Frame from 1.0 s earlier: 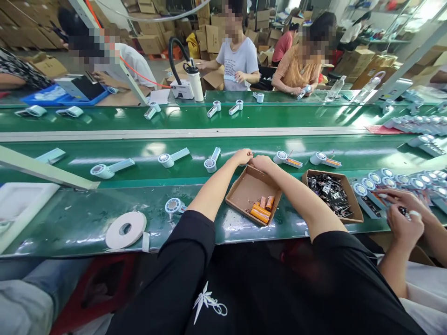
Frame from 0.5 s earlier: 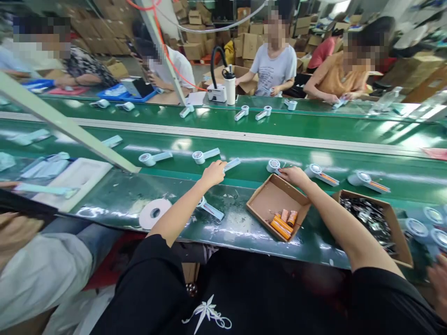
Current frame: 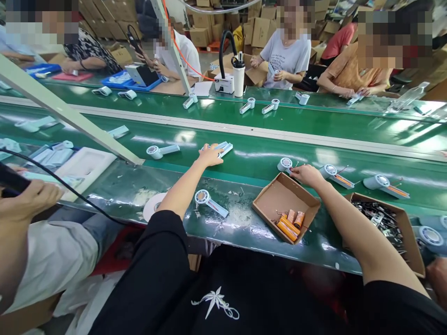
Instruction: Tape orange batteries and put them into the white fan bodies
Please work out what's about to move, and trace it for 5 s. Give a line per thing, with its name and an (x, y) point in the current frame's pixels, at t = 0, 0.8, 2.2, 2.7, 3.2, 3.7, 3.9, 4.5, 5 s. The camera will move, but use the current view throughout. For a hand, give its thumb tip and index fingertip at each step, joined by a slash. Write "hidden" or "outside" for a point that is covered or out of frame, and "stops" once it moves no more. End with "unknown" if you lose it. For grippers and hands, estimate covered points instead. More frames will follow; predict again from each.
white tape roll: (154, 207) (154, 207) (162, 213) (157, 198) (199, 197) (210, 197) (225, 204) (244, 207) (245, 205)
white fan body: (288, 167) (295, 169) (307, 171) (358, 179) stops
white fan body: (223, 152) (220, 194) stops
white fan body: (217, 148) (216, 181) stops
white fan body: (162, 151) (169, 149) (224, 175) stops
orange battery: hidden hidden hidden hidden hidden hidden hidden (291, 209) (281, 216)
left hand: (221, 162)/(224, 152) (187, 154)/(181, 146) (154, 231)/(166, 211) (168, 218)/(162, 203) (209, 211)/(203, 199) (220, 215)/(219, 201) (226, 217)/(230, 208) (233, 219)/(242, 216) (234, 219)/(242, 214)
right hand: (291, 174)/(289, 170) (297, 175)/(296, 173) (310, 176)/(309, 174) (294, 187)/(291, 180) (216, 265)/(220, 268) (286, 224)/(282, 216) (291, 215)/(287, 206) (285, 212)/(280, 205) (281, 216)/(276, 210)

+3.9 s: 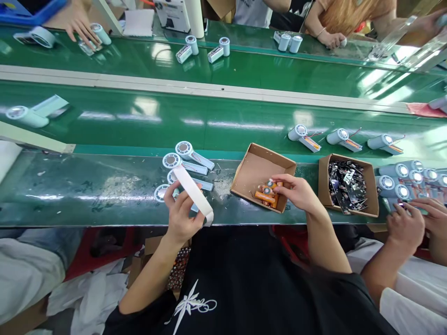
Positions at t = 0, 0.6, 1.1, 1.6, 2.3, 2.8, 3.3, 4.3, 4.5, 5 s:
white tape roll: (192, 193) (218, 190) (220, 188) (223, 192) (230, 198) (236, 201) (111, 203) (101, 210) stops
white fan body: (164, 194) (164, 194) (164, 194) (164, 194) (164, 194) (164, 194) (164, 194) (236, 135) (239, 136) (240, 128)
orange battery: hidden (272, 180) (263, 188) (265, 178) (255, 199) (271, 182) (313, 174) (285, 149) (267, 129) (247, 133)
left hand: (202, 202)/(203, 193) (211, 203)/(218, 199) (211, 202)/(220, 196) (214, 205)/(223, 199) (220, 207)/(234, 201) (240, 220)/(250, 212) (136, 214)/(134, 195) (230, 137)/(231, 138) (233, 137)/(234, 136) (243, 126)/(238, 124)
right hand: (272, 187)/(268, 178) (266, 185)/(260, 178) (262, 189)/(256, 183) (259, 183)/(257, 171) (250, 198)/(245, 191) (278, 178)/(285, 165) (308, 176)/(325, 164) (280, 148)/(284, 134) (260, 131)/(261, 121) (250, 147)/(252, 138)

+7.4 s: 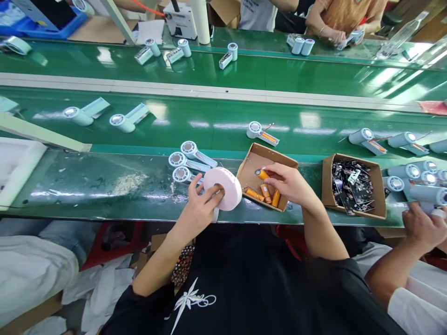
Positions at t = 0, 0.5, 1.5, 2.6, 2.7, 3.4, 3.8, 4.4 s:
white tape roll: (222, 188) (231, 185) (126, 198) stops
white fan body: (186, 175) (186, 175) (194, 178) (226, 134) (227, 134) (233, 132) (235, 132) (239, 133)
orange battery: (264, 175) (255, 185) (312, 172) (289, 159) (267, 139) (239, 130) (238, 132) (247, 138)
left hand: (209, 201)/(225, 193) (218, 199)/(235, 190) (188, 186)/(192, 179) (226, 135)/(226, 135) (226, 130)/(227, 130) (231, 125)/(232, 127) (234, 125)/(235, 127) (205, 148)/(204, 141)
right hand: (262, 180)/(258, 175) (250, 189)/(247, 179) (309, 177)/(328, 161) (285, 162)/(294, 148) (265, 143)/(271, 126) (237, 134)/(234, 129) (238, 135)/(235, 132) (248, 140)/(243, 134)

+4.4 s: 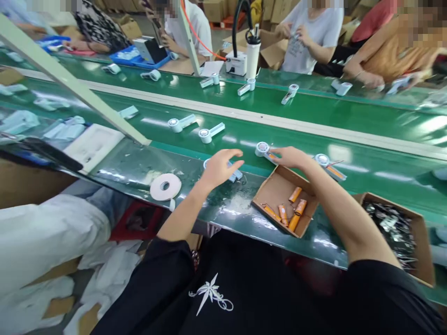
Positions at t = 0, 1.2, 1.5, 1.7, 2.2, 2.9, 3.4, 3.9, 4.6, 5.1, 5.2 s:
white tape roll: (166, 186) (207, 190) (244, 204) (247, 207) (249, 209) (249, 195) (190, 200) (186, 199) stops
white fan body: (267, 152) (313, 153) stops
white fan body: (211, 133) (211, 133) (211, 133) (211, 133) (211, 133) (211, 133) (211, 133) (246, 132) (254, 139) stops
orange battery: hidden (292, 196) (286, 197) (290, 198) (271, 211) (285, 204) (355, 208) (326, 201) (265, 137) (258, 144) (258, 144)
left hand: (236, 158)/(236, 152) (215, 202)/(213, 189) (231, 213)/(242, 209) (233, 215)/(247, 212) (236, 215)/(250, 213) (248, 209)/(259, 201) (195, 205)/(199, 194) (246, 145)/(248, 139) (255, 141)/(251, 139) (259, 137)/(256, 135) (260, 137)/(256, 135)
right hand: (273, 159)/(270, 154) (280, 206)/(288, 201) (286, 197)/(288, 189) (294, 201)/(298, 194) (271, 226)/(276, 219) (278, 201)/(282, 194) (355, 207)/(367, 201) (326, 202)/(341, 193) (263, 137)/(263, 130) (258, 146)/(255, 142) (256, 147)/(255, 143)

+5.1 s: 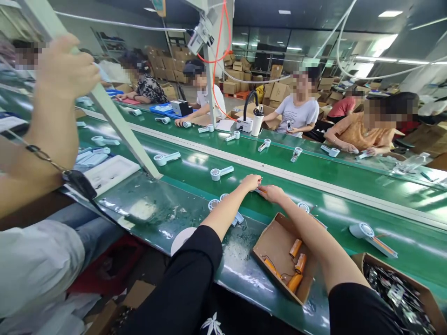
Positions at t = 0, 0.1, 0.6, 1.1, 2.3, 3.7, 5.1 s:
white tape roll: (183, 240) (183, 240) (183, 240) (183, 240) (183, 240) hidden (252, 249)
white fan body: (258, 188) (258, 188) (265, 190) (263, 191) (271, 193) (317, 212) (317, 212)
white fan body: (221, 172) (221, 172) (221, 172) (221, 172) (193, 183) (186, 209) (186, 209)
white fan body: (166, 158) (166, 158) (166, 158) (166, 158) (187, 177) (185, 200) (185, 200)
orange battery: (261, 190) (260, 190) (272, 193) (268, 193) (277, 197) (327, 218) (327, 218)
orange battery: hidden hidden hidden hidden (276, 273) (272, 271) (288, 250)
left hand: (262, 184)/(259, 182) (262, 184)/(259, 182) (267, 186)/(263, 184) (252, 180)/(248, 173) (191, 190)/(190, 185) unknown
right hand: (261, 192)/(258, 188) (259, 193)/(258, 189) (270, 191)/(268, 193) (263, 197)/(266, 194) (274, 199)/(273, 198) (256, 266)/(256, 264) (288, 248)/(291, 240)

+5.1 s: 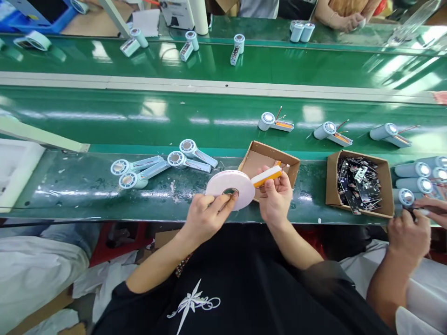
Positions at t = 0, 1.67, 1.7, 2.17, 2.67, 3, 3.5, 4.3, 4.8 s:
white tape roll: (230, 190) (200, 197) (200, 197) (200, 197) (200, 197) (184, 195) (172, 203) (195, 196) (223, 194)
white fan body: (187, 161) (233, 139) (234, 140) (238, 135) (241, 136) (240, 126) stops
orange battery: (267, 177) (274, 138) (267, 136) (245, 132) (248, 130) (250, 129) (245, 134) stops
orange battery: hidden hidden hidden hidden hidden hidden hidden (276, 180) (254, 185)
left hand: (229, 203)/(239, 193) (227, 135)/(230, 135) (229, 135)/(231, 135) (243, 130)/(239, 127) (246, 126)/(246, 127) (206, 202)/(207, 187) (165, 222)/(170, 206) (193, 205)/(198, 202) (207, 207)/(221, 203)
right hand: (264, 179)/(268, 168) (273, 141)/(279, 129) (266, 137)/(271, 126) (243, 135)/(242, 130) (244, 141)/(243, 137) (248, 130)/(244, 132) (235, 211)/(226, 205) (267, 176)/(258, 175) (254, 188)/(247, 176)

